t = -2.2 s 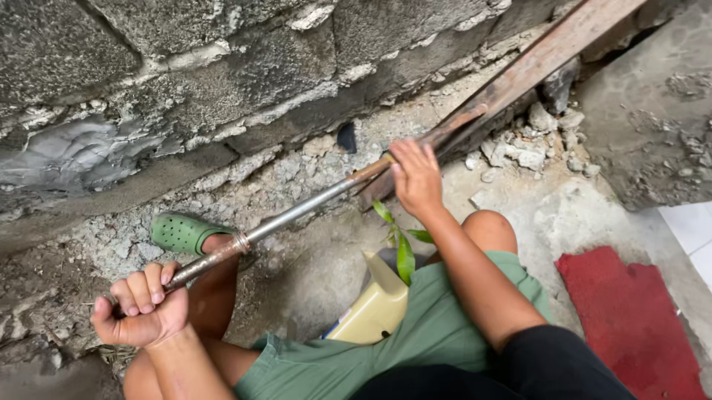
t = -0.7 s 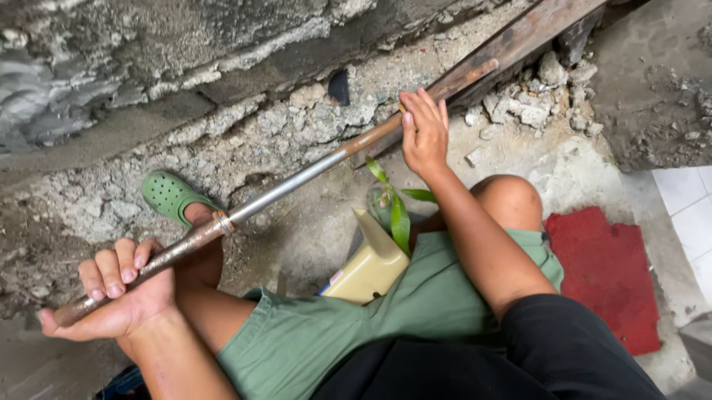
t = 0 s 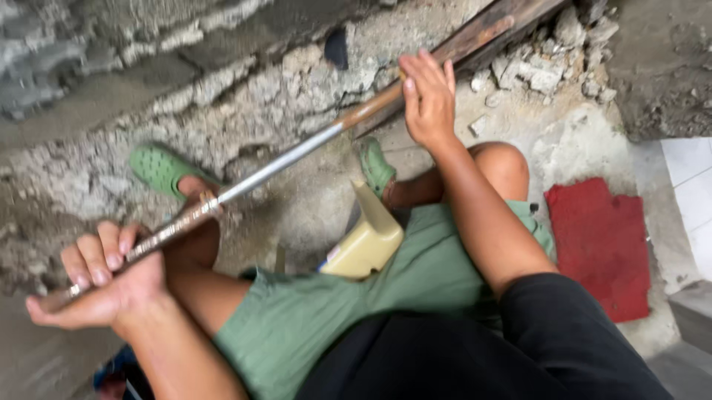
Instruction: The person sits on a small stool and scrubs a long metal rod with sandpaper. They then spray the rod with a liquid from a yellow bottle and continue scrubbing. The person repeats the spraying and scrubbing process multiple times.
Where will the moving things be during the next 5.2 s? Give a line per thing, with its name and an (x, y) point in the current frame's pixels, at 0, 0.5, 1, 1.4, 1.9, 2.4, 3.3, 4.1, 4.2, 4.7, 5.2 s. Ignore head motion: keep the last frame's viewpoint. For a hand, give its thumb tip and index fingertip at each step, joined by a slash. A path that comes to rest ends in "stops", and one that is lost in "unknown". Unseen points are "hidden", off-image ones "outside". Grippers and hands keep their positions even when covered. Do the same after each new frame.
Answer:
small piece of sandpaper: (403, 76) (405, 80) (387, 97) (411, 82) (410, 82) (417, 80) hidden hidden (330, 134) (374, 98) (418, 62)
left hand: (27, 302)/(92, 290) (40, 301)/(101, 289) (35, 297)/(97, 284) (38, 303)/(99, 290) (44, 303)/(104, 290) (46, 294)/(104, 283) (46, 303)/(106, 291) (45, 302)/(105, 287) (46, 300)/(105, 286) (46, 298)/(101, 283) (40, 297)/(101, 284)
right hand: (408, 79)/(400, 62) (410, 84)/(403, 66) (394, 101)/(385, 73) (418, 93)/(411, 69) (417, 93)/(409, 71) (424, 89)/(415, 67) (391, 92)/(377, 84) (369, 110)/(354, 92) (344, 142)/(329, 118) (383, 100)/(370, 81) (422, 67)/(418, 43)

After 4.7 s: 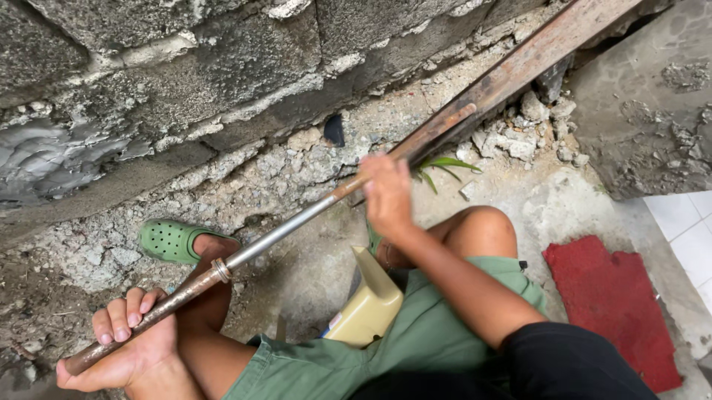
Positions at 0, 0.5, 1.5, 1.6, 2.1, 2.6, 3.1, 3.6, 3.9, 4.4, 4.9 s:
small piece of sandpaper: (365, 177) (400, 148) hidden hidden hidden hidden hidden (404, 143) (317, 208) hidden hidden
left hand: (62, 366)/(114, 350) (57, 365)/(114, 351) (59, 364)/(113, 351) (57, 364)/(112, 350) (57, 361)/(111, 348) (56, 365)/(112, 351) (50, 362)/(107, 348) (50, 360)/(105, 345) (51, 362)/(107, 346) (48, 366)/(106, 351) (47, 368)/(104, 351)
right hand: (372, 179)/(361, 164) (403, 152)/(398, 134) (356, 198)/(343, 182) (397, 162)/(387, 148) (337, 200)/(326, 187) (330, 215)/(316, 194) (379, 162)/(371, 146) (404, 142)/(399, 129) (329, 215)/(317, 195) (370, 175)/(363, 159) (357, 177)/(349, 162)

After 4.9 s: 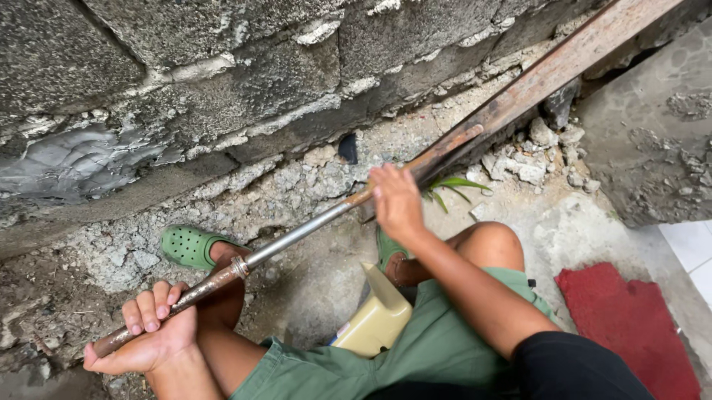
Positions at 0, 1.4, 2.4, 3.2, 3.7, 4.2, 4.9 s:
small piece of sandpaper: hidden (346, 201) (351, 200) (340, 194) (349, 200) (399, 184) (404, 179)
right hand: (376, 187)/(368, 173) (357, 202)/(344, 181) (360, 203)/(353, 177) (342, 207)/(337, 178) (340, 205)/(343, 182) (420, 172)/(401, 172) (402, 188)/(417, 168)

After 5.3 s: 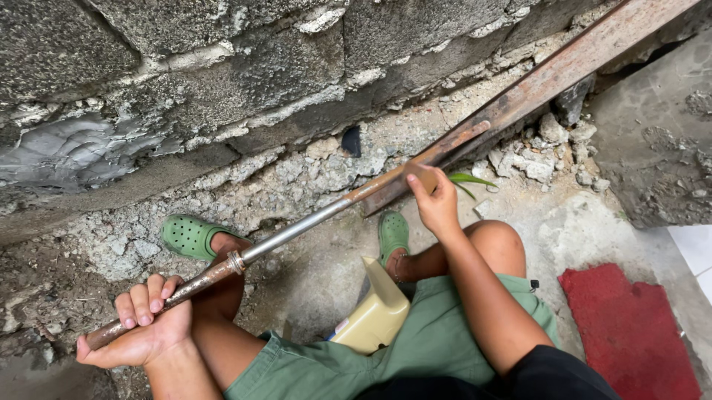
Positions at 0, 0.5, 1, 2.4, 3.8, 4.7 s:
long rusty metal rod: (293, 231) (294, 231) (306, 226) (301, 227) (292, 234) (291, 233)
small piece of sandpaper: (421, 178) (365, 205) (359, 215) (369, 190) (351, 220) hidden
left hand: (81, 339)/(132, 330) (80, 339)/(132, 329) (174, 273)/(175, 286) (86, 336)/(131, 330) (77, 347)/(130, 337) (79, 344)/(130, 334)
right hand: (411, 178)/(414, 169) (357, 208)/(355, 184) (351, 222)/(347, 196) (380, 194)/(373, 176) (341, 228)/(344, 201) (347, 211)/(341, 198)

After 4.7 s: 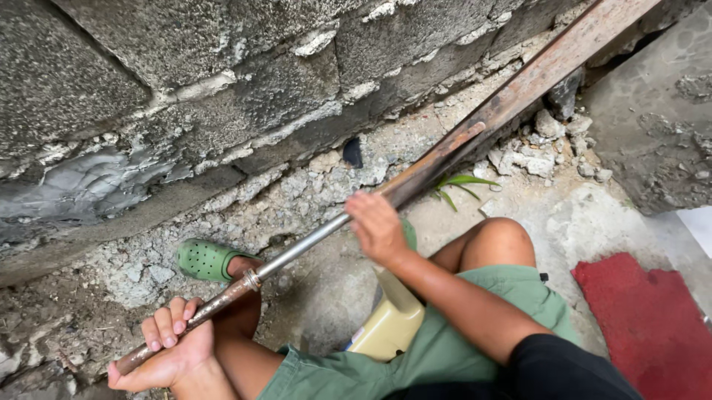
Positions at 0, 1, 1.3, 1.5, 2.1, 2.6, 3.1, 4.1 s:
left hand: (113, 364)/(159, 352) (117, 369)/(162, 357) (114, 370)/(162, 358) (115, 373)/(163, 360) (97, 384)/(164, 362) (99, 377)/(166, 362) stops
right hand: (357, 218)/(350, 206) (359, 226)/(351, 211) (360, 221)/(351, 208) (370, 213)/(359, 202) (393, 190)/(387, 178) (371, 211)/(364, 199) (375, 213)/(368, 199) (378, 202)/(373, 191)

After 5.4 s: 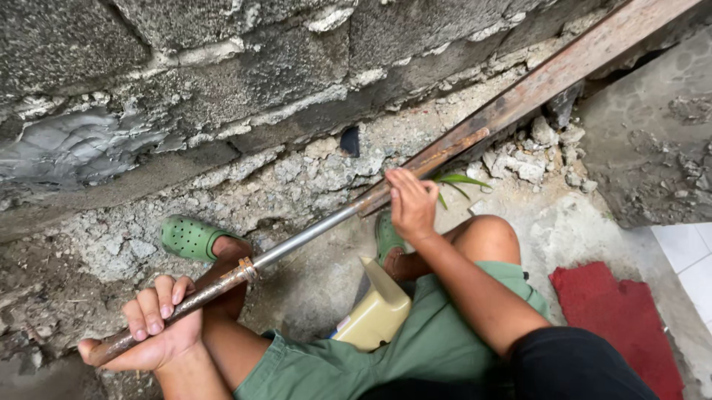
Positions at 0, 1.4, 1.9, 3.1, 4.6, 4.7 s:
right hand: (392, 187)/(384, 171) (392, 189)/(384, 178) (380, 198)/(369, 185) (370, 201)/(363, 190) (357, 211)/(347, 196) (363, 203)/(353, 194)

